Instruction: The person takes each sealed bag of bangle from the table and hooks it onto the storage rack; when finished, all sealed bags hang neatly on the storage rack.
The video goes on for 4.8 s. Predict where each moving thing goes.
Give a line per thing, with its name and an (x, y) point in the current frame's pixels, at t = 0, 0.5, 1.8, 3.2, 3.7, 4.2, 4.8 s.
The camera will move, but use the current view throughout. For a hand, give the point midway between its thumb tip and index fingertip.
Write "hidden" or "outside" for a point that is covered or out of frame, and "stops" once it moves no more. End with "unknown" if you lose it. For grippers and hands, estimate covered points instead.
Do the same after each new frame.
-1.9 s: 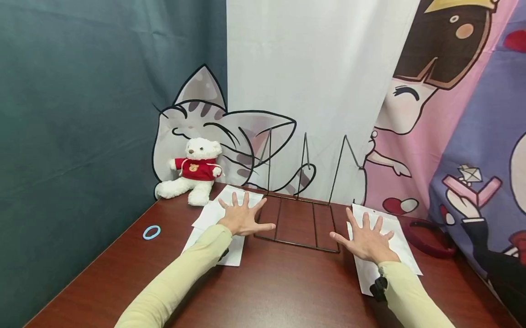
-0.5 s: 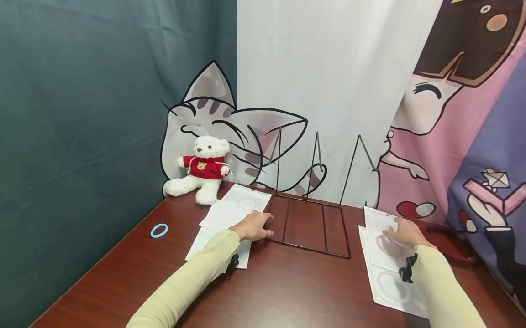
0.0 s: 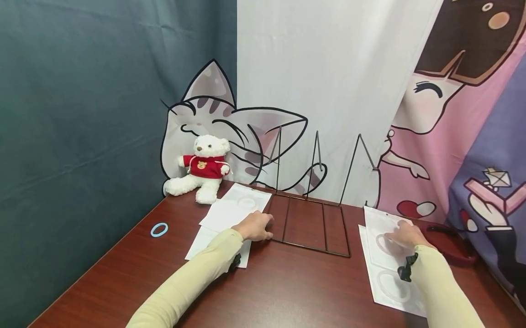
sealed bag with pink bangle: (390, 242) (388, 244) (387, 249) (393, 254) (394, 252) (392, 247) (388, 239)
right hand: (395, 233) (393, 231) (393, 234) (402, 229) (405, 218) (406, 211) (405, 208)

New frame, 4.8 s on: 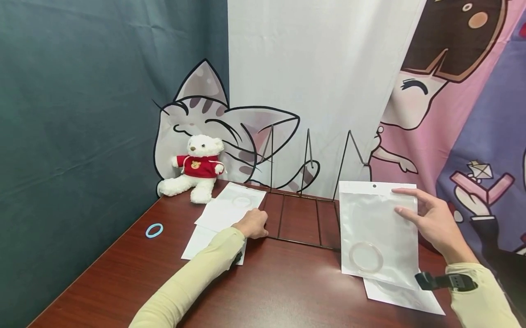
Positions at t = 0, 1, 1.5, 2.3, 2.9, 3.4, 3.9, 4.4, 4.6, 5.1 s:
sealed bag with pink bangle: (379, 231) (372, 217) (368, 210) (366, 207) (363, 203) (363, 197) (360, 191) (359, 185) (358, 182) (357, 179)
right hand: (395, 201) (394, 189) (389, 182) (386, 179) (382, 176) (381, 171) (377, 165) (376, 160) (374, 157) (372, 153)

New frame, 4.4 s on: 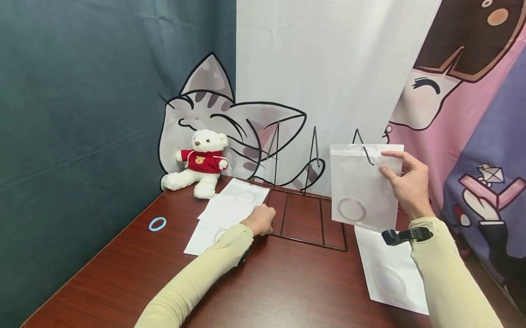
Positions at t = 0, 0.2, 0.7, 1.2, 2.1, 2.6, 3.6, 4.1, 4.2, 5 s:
sealed bag with pink bangle: (366, 186) (365, 182) (362, 177) (365, 174) (359, 163) stops
sealed bag with white bangle: (393, 270) (393, 270) (393, 270) (393, 270) (393, 270) (393, 270) (396, 266) (393, 262) (395, 262) (389, 258)
right hand: (384, 160) (383, 157) (381, 153) (378, 151) (378, 163) (381, 207) (389, 237) (387, 240) (388, 241) (392, 236)

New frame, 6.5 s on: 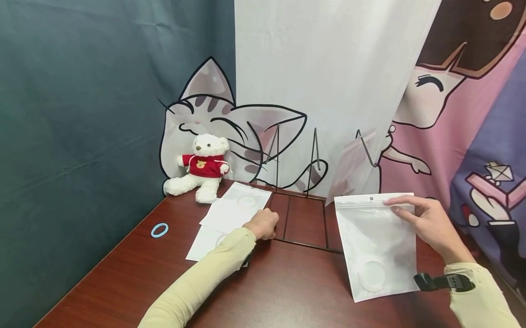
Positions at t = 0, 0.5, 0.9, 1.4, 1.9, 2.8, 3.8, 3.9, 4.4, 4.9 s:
sealed bag with white bangle: (379, 245) (377, 235) (372, 217) (376, 211) (375, 209) (368, 189) (357, 172) stops
left hand: (270, 232) (270, 232) (271, 232) (271, 232) (271, 232) (271, 232) (271, 232) (271, 232) (269, 232) (266, 220)
right hand: (391, 208) (395, 202) (394, 191) (395, 179) (394, 175) (387, 159) (380, 151) (380, 151) (380, 168) (379, 205)

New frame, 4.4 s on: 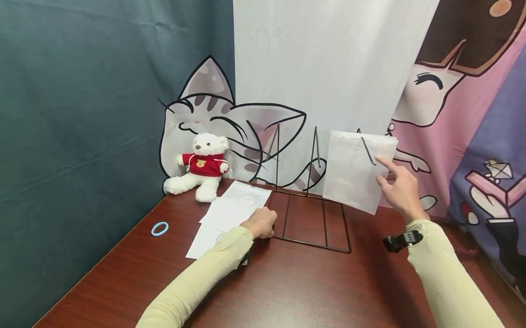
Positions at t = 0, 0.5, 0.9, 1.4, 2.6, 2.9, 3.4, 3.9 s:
sealed bag with pale bangle: (235, 205) (235, 205) (235, 205) (240, 208) (244, 209) (239, 209) (239, 201) (261, 203)
left hand: (269, 230) (266, 218) (247, 203) (229, 200) (231, 193) (227, 190) (231, 185) (244, 185)
right hand: (379, 167) (378, 203) (353, 228) (336, 238) stops

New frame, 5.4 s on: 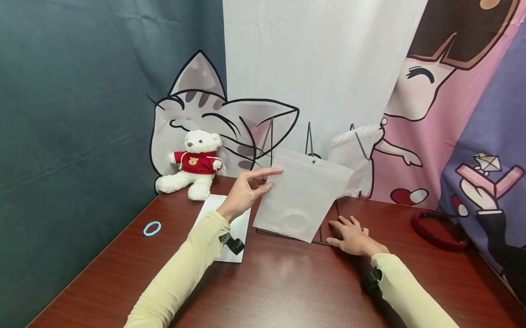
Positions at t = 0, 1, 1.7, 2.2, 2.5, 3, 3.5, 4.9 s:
sealed bag with pale bangle: (301, 195) (298, 188) (301, 175) (298, 165) (298, 161) stops
left hand: (277, 180) (278, 172) (283, 158) (286, 151) (286, 151) (273, 164) (237, 194) (206, 217)

